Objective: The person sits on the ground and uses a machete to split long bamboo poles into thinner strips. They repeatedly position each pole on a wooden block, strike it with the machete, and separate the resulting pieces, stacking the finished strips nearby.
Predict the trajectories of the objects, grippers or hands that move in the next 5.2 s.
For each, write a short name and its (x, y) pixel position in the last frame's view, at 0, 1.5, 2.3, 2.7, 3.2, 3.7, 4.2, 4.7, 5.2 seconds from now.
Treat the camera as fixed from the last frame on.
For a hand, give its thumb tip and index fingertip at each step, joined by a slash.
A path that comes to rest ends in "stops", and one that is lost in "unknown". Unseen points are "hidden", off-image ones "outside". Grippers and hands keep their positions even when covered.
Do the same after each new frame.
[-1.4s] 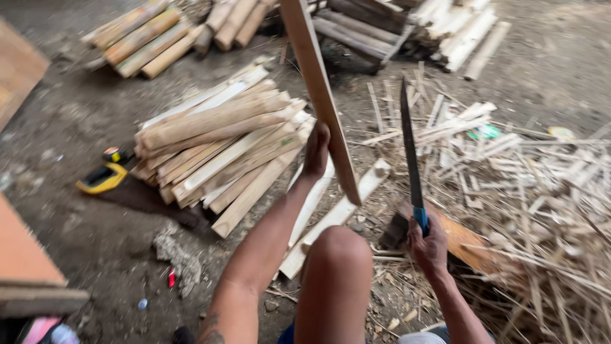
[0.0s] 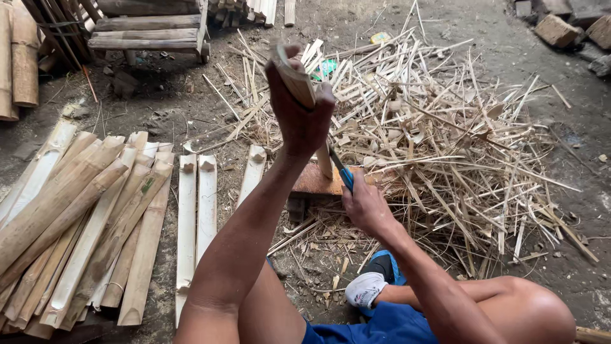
machete with blue handle: (336, 161) (332, 170) (315, 150) (305, 145) (316, 167) (328, 148) (325, 144) (365, 184) (338, 154)
split bamboo slat: (311, 119) (287, 110) (289, 119) (276, 121) (270, 120) (271, 119) (276, 119) (276, 112) (298, 124)
left hand: (321, 93)/(292, 50) (292, 79)/(268, 45) (296, 103)/(279, 63) (275, 98)/(254, 63) (267, 98)/(245, 63) (269, 91)/(248, 59) (274, 94)/(255, 59) (244, 64)/(261, 52) (284, 77)/(292, 70)
right hand: (347, 181)/(347, 176) (343, 195)/(350, 191) (326, 180)/(328, 178) (320, 179)/(324, 179) (331, 198)/(336, 194) (333, 177)/(335, 176) (331, 190)/(338, 184) (367, 217)/(374, 218) (352, 186)/(346, 202)

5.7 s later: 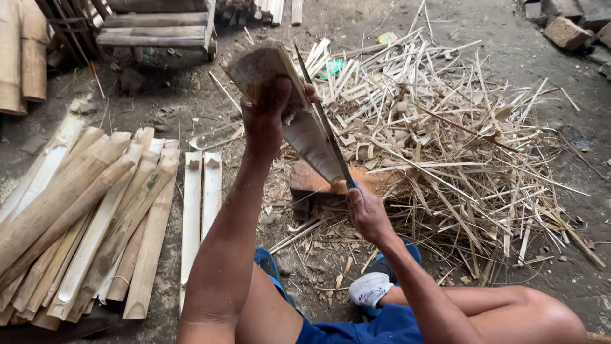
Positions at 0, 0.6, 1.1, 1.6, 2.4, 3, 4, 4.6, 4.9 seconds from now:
machete with blue handle: (331, 139) (327, 146) (339, 163) (324, 142) (337, 169) (342, 169) (352, 189) (329, 167) (389, 83)
split bamboo slat: (301, 126) (297, 123) (305, 123) (301, 123) (293, 120) (285, 124) (272, 144) (257, 151) (253, 148)
left hand: (283, 82)/(293, 77) (271, 78)/(281, 72) (316, 102)/(265, 69) (307, 94)/(258, 74) (294, 96)/(240, 68) (281, 88)/(234, 81) (303, 155)/(289, 138) (304, 164)/(290, 147) (301, 164)/(285, 146)
right hand: (357, 195)/(353, 205) (341, 199)/(341, 206) (353, 200)/(350, 215) (340, 200)/(335, 204) (344, 200)/(347, 209) (353, 201)/(353, 215) (358, 225)/(364, 223) (337, 201)/(345, 200) (369, 146)/(372, 142)

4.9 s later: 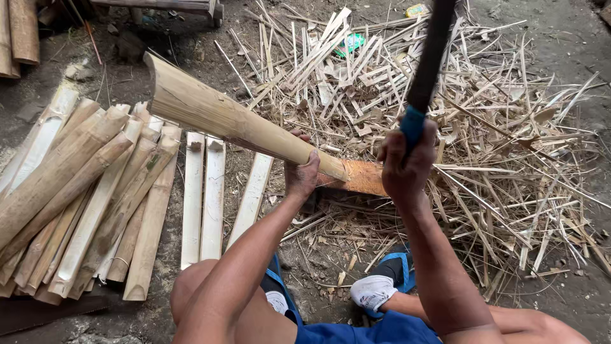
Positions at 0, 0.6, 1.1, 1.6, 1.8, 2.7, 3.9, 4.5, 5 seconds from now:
machete with blue handle: (427, 72) (443, 89) (405, 84) (358, 175) (367, 195) (371, 185) (354, 123) (388, 112) (384, 102)
split bamboo slat: (263, 134) (263, 131) (270, 129) (263, 110) (253, 105) (308, 132) (312, 133) (324, 135) (319, 132)
left hand: (314, 154)/(298, 133) (317, 152)/(301, 132) (320, 148)/(309, 132) (309, 140)/(296, 129) (258, 101)/(221, 92) (314, 112)/(283, 81) (316, 102)/(279, 63) (330, 100)/(291, 57) (317, 101)/(287, 65)
right hand: (394, 144)/(397, 138) (397, 162)/(398, 155) (390, 153)/(390, 146) (364, 208)/(372, 210) (368, 221)/(376, 224) (375, 223)/(383, 221) (368, 188)/(369, 187) (382, 182)/(386, 178) (378, 176)/(381, 169)

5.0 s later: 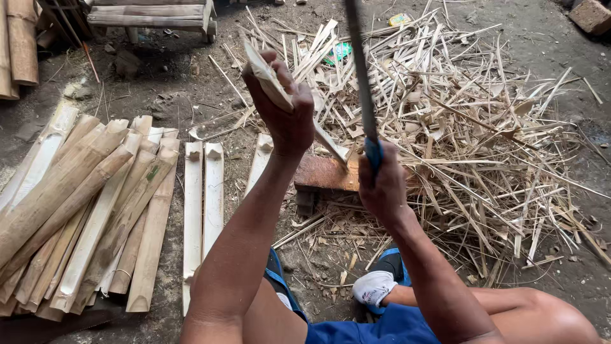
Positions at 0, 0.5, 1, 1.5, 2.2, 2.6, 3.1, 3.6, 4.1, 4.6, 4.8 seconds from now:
machete with blue handle: (365, 96) (337, 138) (359, 169) (333, 139) (343, 115) (357, 181) (354, 144) (361, 170) (337, 117) (335, 133) (347, 164)
split bamboo slat: (305, 119) (309, 126) (309, 126) (311, 125) (310, 123) (299, 103) (318, 114) (309, 112) (317, 111) (306, 108) (296, 107)
left hand: (302, 92)/(274, 59) (308, 97)/(283, 61) (310, 98)/(282, 61) (312, 109)/(295, 69) (308, 101)/(283, 62) (272, 68)/(276, 47) (298, 70)/(319, 68) (283, 74)/(299, 65) (337, 90)/(279, 56) (314, 80)/(244, 63) (295, 79)/(229, 60)
right hand: (364, 164)/(367, 159) (350, 177)/(356, 172) (361, 205)/(370, 204) (342, 179)/(345, 175) (343, 178)/(350, 172) (359, 214)/(364, 212) (373, 196)/(371, 204) (366, 197)/(363, 207) (356, 190)/(350, 198) (352, 188)/(347, 190) (348, 191)/(347, 202)

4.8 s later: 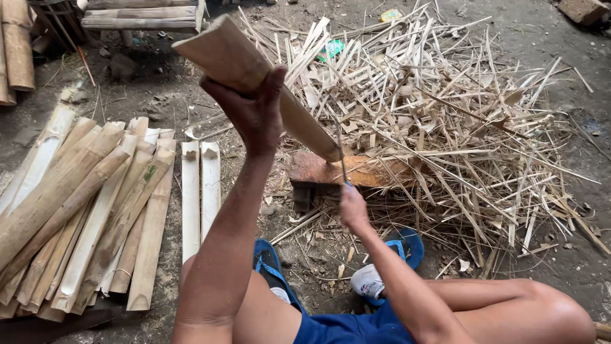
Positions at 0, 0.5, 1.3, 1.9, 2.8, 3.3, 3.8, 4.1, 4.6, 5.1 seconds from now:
machete with blue handle: (343, 161) (352, 178) (324, 144) (332, 135) (331, 139) (216, 192) (176, 196) (190, 210) (204, 211) (229, 152)
split bamboo slat: (284, 105) (274, 106) (253, 125) (257, 119) (260, 95) (194, 236) (64, 207) (94, 221) stops
split bamboo slat: (191, 221) (191, 221) (191, 221) (191, 221) (191, 221) (191, 221) (191, 221) (191, 221) (161, 220) (100, 170)
left hand: (281, 77)/(215, 61) (308, 135)/(300, 114) (297, 138)/(288, 124) (308, 138)/(293, 122) (266, 126)/(249, 104) (185, 254)/(152, 237) (117, 228)/(46, 216) (197, 236)/(176, 233) (203, 240)/(184, 239) (168, 194)/(146, 176)
right hand: (344, 188)/(344, 198) (355, 216)/(359, 214) (336, 172)/(340, 172) (341, 165)/(347, 163) (339, 179)/(345, 181) (251, 218)/(258, 213) (212, 218)/(222, 212) (225, 226)/(234, 219) (234, 226)/(247, 224) (262, 198)/(266, 196)

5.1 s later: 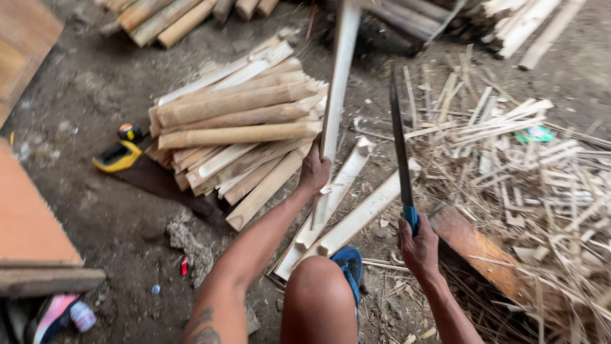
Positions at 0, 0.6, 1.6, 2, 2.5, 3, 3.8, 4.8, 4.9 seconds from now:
machete with blue handle: (403, 162) (578, 271) (562, 259) (505, 249) outside outside (509, 241) (509, 265) (517, 269)
split bamboo slat: (333, 115) (604, 221) outside outside outside outside outside outside outside
left hand: (325, 157)/(320, 132) outside outside outside outside outside outside outside outside
right hand: (401, 220)/(403, 220) (536, 322)/(553, 317) (559, 290)/(557, 290) (494, 283)/(507, 280) (610, 302)/outside (564, 286)/(587, 281) (497, 270)/(489, 283) (491, 306)/(494, 311) (500, 311)/(510, 310)

